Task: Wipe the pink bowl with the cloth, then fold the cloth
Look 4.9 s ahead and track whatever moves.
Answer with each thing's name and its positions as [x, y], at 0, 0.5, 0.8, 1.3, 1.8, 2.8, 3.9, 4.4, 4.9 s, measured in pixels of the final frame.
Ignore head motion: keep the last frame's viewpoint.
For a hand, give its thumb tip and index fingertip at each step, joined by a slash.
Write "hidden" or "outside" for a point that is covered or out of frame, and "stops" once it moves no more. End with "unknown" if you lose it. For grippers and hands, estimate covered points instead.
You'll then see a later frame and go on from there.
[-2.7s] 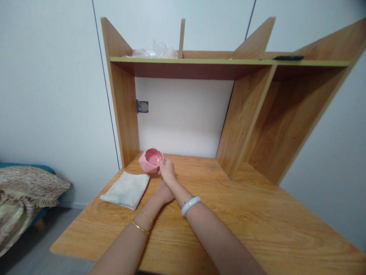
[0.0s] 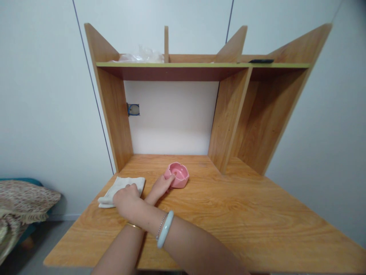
white cloth: [122, 189] [156, 157] [196, 149] [200, 179] [203, 180] [210, 157] [205, 192] stops
right hand: [118, 205]/[118, 206] [165, 155]/[167, 154] [200, 148]/[201, 147] [199, 187]/[201, 183] [210, 172]/[212, 171] [215, 139]/[214, 141] [183, 160]/[183, 162] [191, 167]/[194, 171] [187, 176]/[192, 173]

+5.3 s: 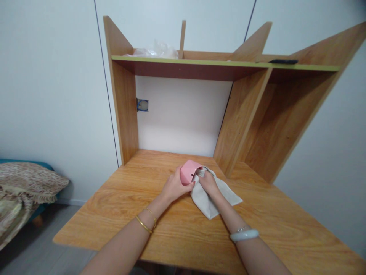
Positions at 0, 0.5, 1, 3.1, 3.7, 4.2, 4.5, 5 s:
left hand: [193, 184]/[184, 166] [196, 183]/[183, 165] [194, 182]/[184, 166] [190, 178]/[180, 166] [191, 181]/[182, 165] [190, 180]/[182, 166] [191, 186]/[184, 170] [189, 182]/[182, 167]

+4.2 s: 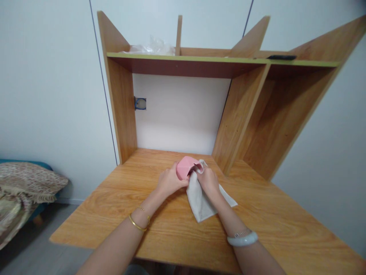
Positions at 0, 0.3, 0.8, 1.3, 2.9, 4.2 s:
right hand: [196, 169]/[196, 172] [196, 173]/[196, 174] [194, 169]/[194, 171] [194, 167]/[193, 170] [187, 173]/[193, 168] [194, 166]/[201, 160]

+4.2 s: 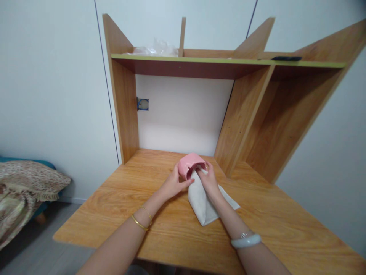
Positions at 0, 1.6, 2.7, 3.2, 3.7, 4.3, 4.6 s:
pink faceted bowl: [192, 165] [195, 163] [189, 171] [191, 167] [192, 166] [186, 176] [187, 173]
left hand: [194, 181]/[184, 163] [195, 183]/[186, 163] [189, 182]/[181, 169] [190, 175]/[181, 160] [192, 180]/[185, 168] [186, 185]/[182, 170] [187, 177]/[180, 162]
right hand: [196, 167]/[203, 161] [198, 166]/[199, 163] [196, 172]/[203, 160] [198, 167]/[204, 161] [193, 169]/[197, 166] [191, 175]/[196, 162] [194, 172]/[199, 161]

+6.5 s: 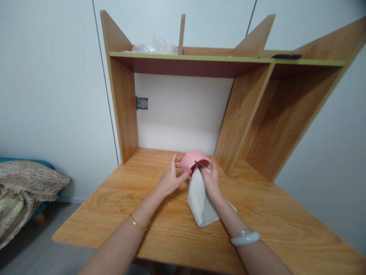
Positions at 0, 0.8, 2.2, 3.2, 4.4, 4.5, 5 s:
pink faceted bowl: [194, 162] [191, 166] [192, 164] [187, 172] [190, 170] [189, 171] [187, 174]
left hand: [189, 172]/[177, 153] [189, 180]/[183, 166] [193, 178]/[186, 164] [188, 178]/[182, 163] [190, 180]/[183, 168] [190, 180]/[183, 167] [186, 177]/[180, 162]
right hand: [200, 165]/[205, 158] [191, 170]/[199, 160] [192, 168]/[195, 163] [195, 171]/[203, 159] [191, 173]/[199, 163] [194, 173]/[204, 160] [194, 174]/[198, 160]

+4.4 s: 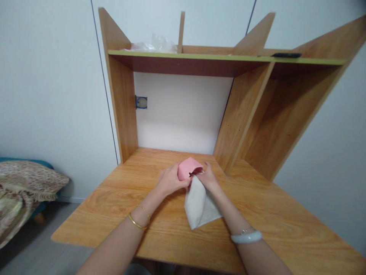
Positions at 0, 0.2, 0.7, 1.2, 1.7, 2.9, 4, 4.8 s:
left hand: [189, 179]/[183, 168] [189, 179]/[182, 166] [186, 177]/[180, 162] [191, 177]/[185, 158] [188, 175]/[181, 164] stops

